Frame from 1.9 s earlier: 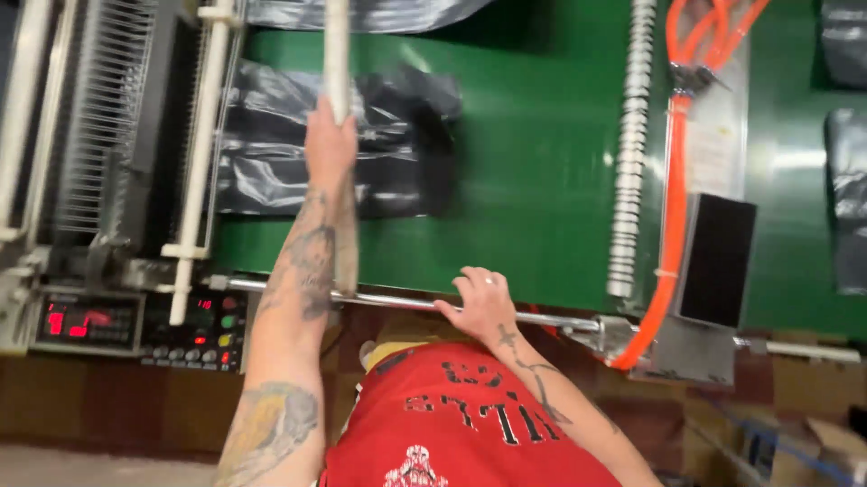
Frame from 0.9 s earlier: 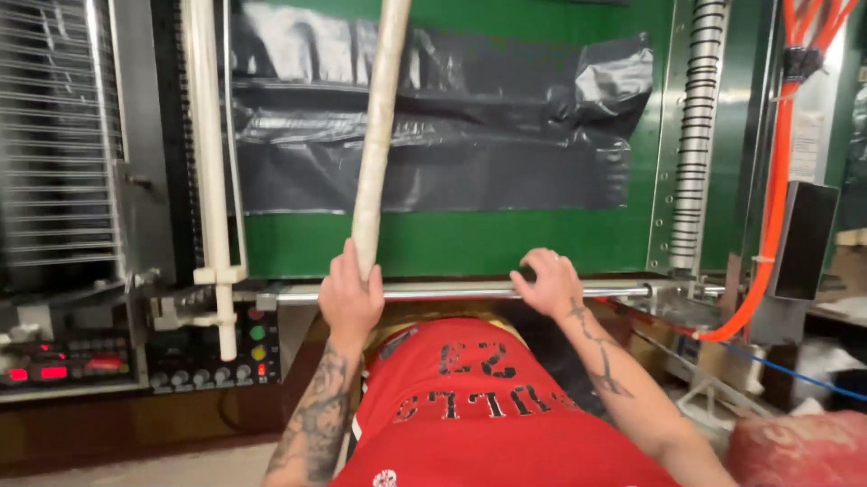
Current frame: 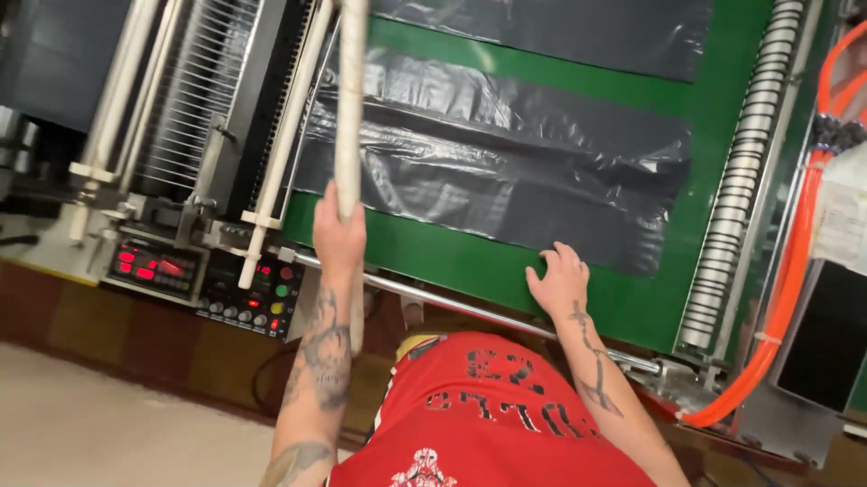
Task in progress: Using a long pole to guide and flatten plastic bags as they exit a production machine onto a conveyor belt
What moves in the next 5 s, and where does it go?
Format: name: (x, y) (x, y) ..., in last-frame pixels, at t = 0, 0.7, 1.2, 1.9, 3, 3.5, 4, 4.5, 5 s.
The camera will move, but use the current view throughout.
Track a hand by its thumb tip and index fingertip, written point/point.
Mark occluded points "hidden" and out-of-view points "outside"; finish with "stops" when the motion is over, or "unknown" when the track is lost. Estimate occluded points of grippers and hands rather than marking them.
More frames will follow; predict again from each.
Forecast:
long white wrapped pole: (349, 142) (576, 125) (482, 162) (426, 172) (559, 121) (403, 108) (622, 148) (462, 89) (255, 148)
left hand: (361, 206)/(334, 183) (576, 148)/(558, 117) (470, 411)/(509, 384) (435, 455)/(477, 445) (394, 250)/(384, 234) (393, 254)/(381, 238) (388, 251)/(381, 244) (400, 257)/(389, 224) (303, 244)/(266, 222)
right hand: (529, 270)/(542, 256) (570, 241)/(553, 229) (454, 196)/(478, 165) (407, 172)/(414, 148) (531, 207)/(544, 184) (416, 165)/(422, 146) (599, 178)/(613, 178) (443, 233)/(463, 184) (543, 330)/(560, 316)

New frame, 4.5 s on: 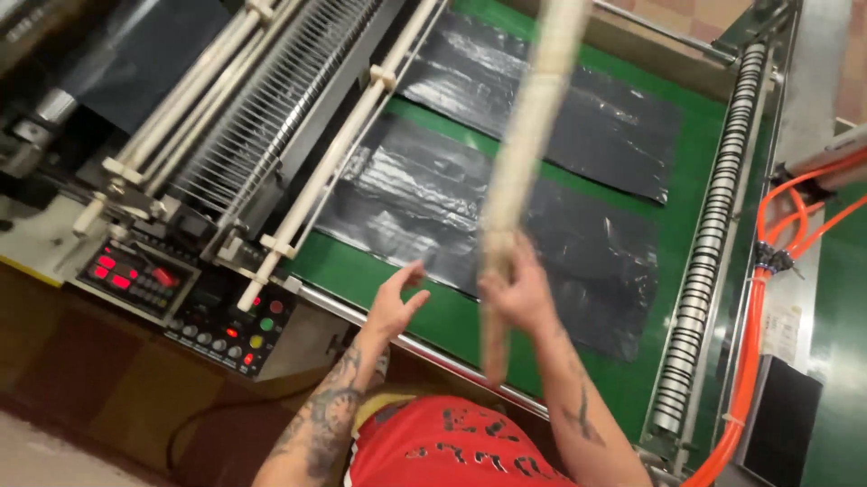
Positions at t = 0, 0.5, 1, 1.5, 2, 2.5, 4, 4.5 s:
long white wrapped pole: (516, 162) (330, 176) (533, 218) (491, 218) (389, 207) (445, 176) (381, 144) (586, 235)
left hand: (429, 294)/(421, 265) (350, 266)/(319, 241) (531, 235)/(524, 223) (464, 265)/(470, 240) (388, 277)/(367, 254) (444, 201)/(432, 177) (380, 196)/(368, 163) (574, 262)/(573, 233)
right hand: (480, 276)/(501, 238) (541, 389)/(555, 378) (546, 379)/(560, 379) (543, 376)/(554, 380) (543, 334)/(566, 317) (533, 337)/(555, 321) (532, 337)/(548, 321) (540, 338)/(551, 328)

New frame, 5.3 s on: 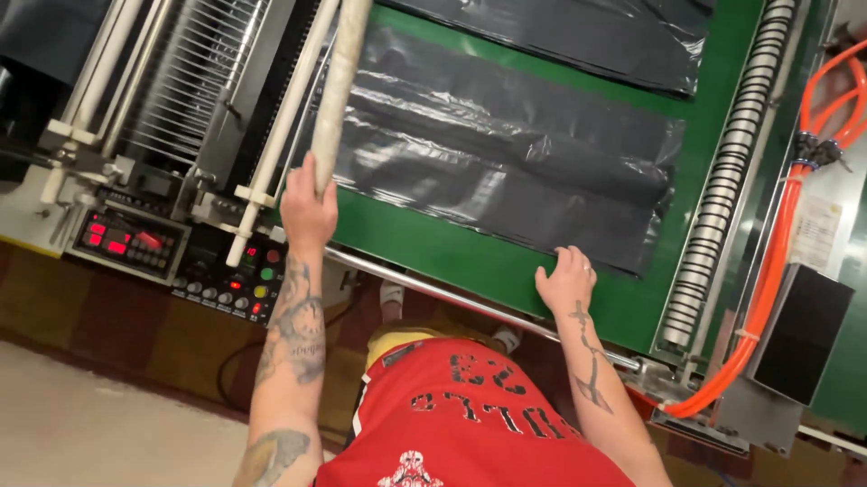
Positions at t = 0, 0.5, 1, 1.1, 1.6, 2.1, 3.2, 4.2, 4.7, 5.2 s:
long white wrapped pole: (329, 129) (406, 90) (561, 179) (539, 181) (361, 109) (366, 73) (353, 134) (594, 157) (376, 161) (350, 144)
left hand: (334, 183)/(312, 155) (409, 120)/(391, 90) (538, 210)/(536, 178) (496, 231)/(495, 200) (348, 187)/(332, 158) (371, 112)/(352, 82) (348, 225)/(331, 202) (591, 172)/(579, 151) (364, 229)/(350, 203) (353, 216)/(331, 192)
right hand: (542, 270)/(558, 251) (544, 274)/(555, 260) (551, 273)/(559, 260) (550, 272)/(558, 259) (531, 267)/(560, 242) (529, 270)/(557, 248) (537, 268)/(557, 247) (536, 274)/(544, 269) (539, 265)/(558, 246) (540, 268)/(556, 251)

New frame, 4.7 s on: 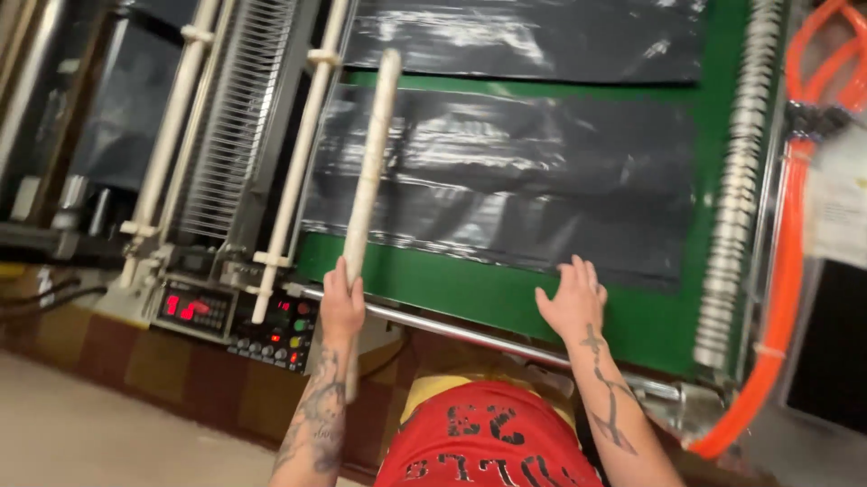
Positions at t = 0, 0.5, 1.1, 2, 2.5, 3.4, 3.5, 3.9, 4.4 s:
long white wrapped pole: (362, 216) (332, 207) (379, 209) (359, 228) (364, 212) (547, 191) (558, 209) (432, 230) (403, 226)
left hand: (359, 281)/(343, 258) (343, 270)/(323, 252) (368, 274)/(353, 250) (362, 279)/(345, 261) (366, 280)/(347, 261) (554, 198)/(545, 175) (557, 219)/(554, 195) (403, 282)/(399, 255) (389, 287)/(377, 264)
right hand: (541, 293)/(560, 271) (545, 296)/(561, 276) (550, 292)/(557, 287) (552, 286)/(550, 283) (543, 289)/(555, 277) (540, 297)/(551, 295) (545, 297)/(553, 294) (536, 298)/(560, 275) (528, 291)/(554, 268)

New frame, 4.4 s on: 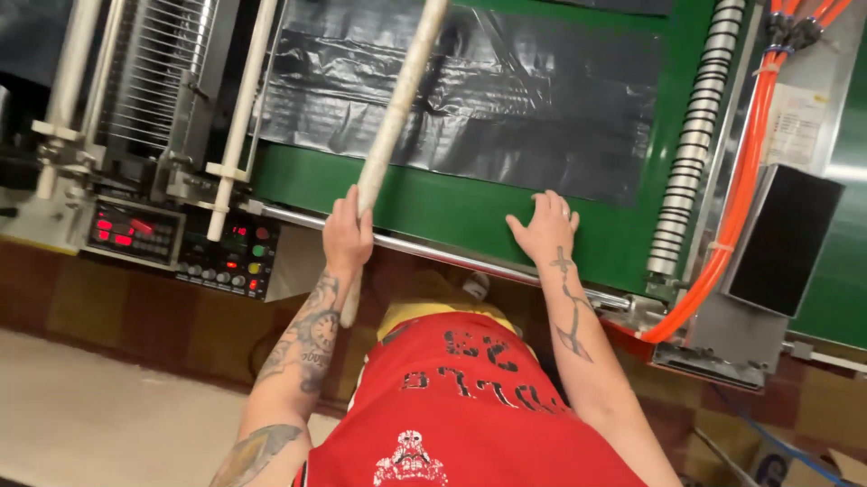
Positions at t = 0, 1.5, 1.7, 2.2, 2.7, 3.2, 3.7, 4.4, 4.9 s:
long white wrapped pole: (385, 146) (523, 124) (452, 134) (316, 126) (369, 75) (532, 99) (339, 130) (385, 69) (498, 104)
left hand: (368, 212)/(355, 187) (523, 132)/(521, 111) (417, 183)/(417, 151) (327, 196)/(307, 177) (373, 91)/(359, 75) (533, 97)/(528, 81) (347, 211)/(330, 189) (387, 89)/(378, 72) (488, 116)/(492, 98)
right hand: (510, 219)/(535, 198) (515, 205)/(530, 203) (507, 209)/(531, 186) (504, 209)/(528, 186) (511, 209)/(529, 190) (527, 197)/(542, 180) (510, 213)/(533, 188) (516, 211)/(528, 197) (523, 202)/(533, 196)

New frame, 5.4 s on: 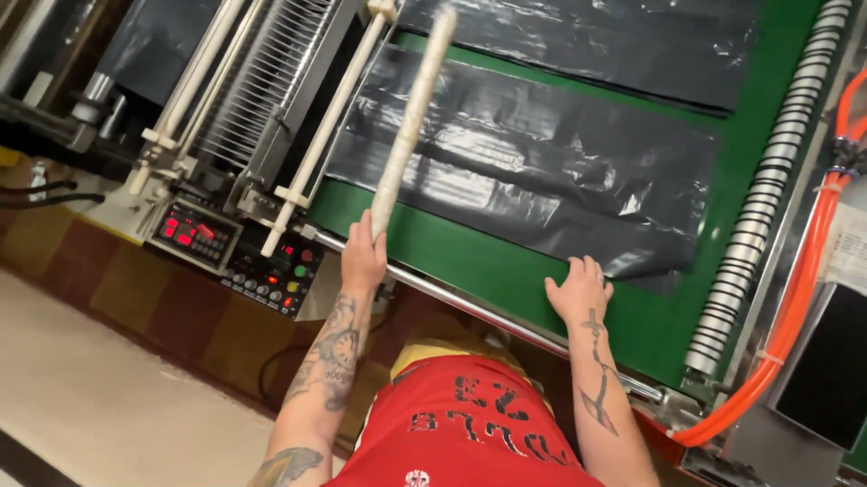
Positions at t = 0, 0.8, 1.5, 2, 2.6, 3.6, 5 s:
long white wrapped pole: (390, 183) (525, 151) (406, 174) (361, 160) (570, 182) (351, 159) (352, 158)
left hand: (383, 234)/(368, 209) (528, 157)/(522, 142) (388, 232)/(379, 207) (359, 206)/(343, 184) (578, 186)/(572, 171) (362, 201)/(339, 183) (363, 210)/(342, 190)
right hand: (547, 281)/(571, 261) (549, 286)/(575, 265) (557, 265)/(572, 254) (548, 277)/(573, 261) stops

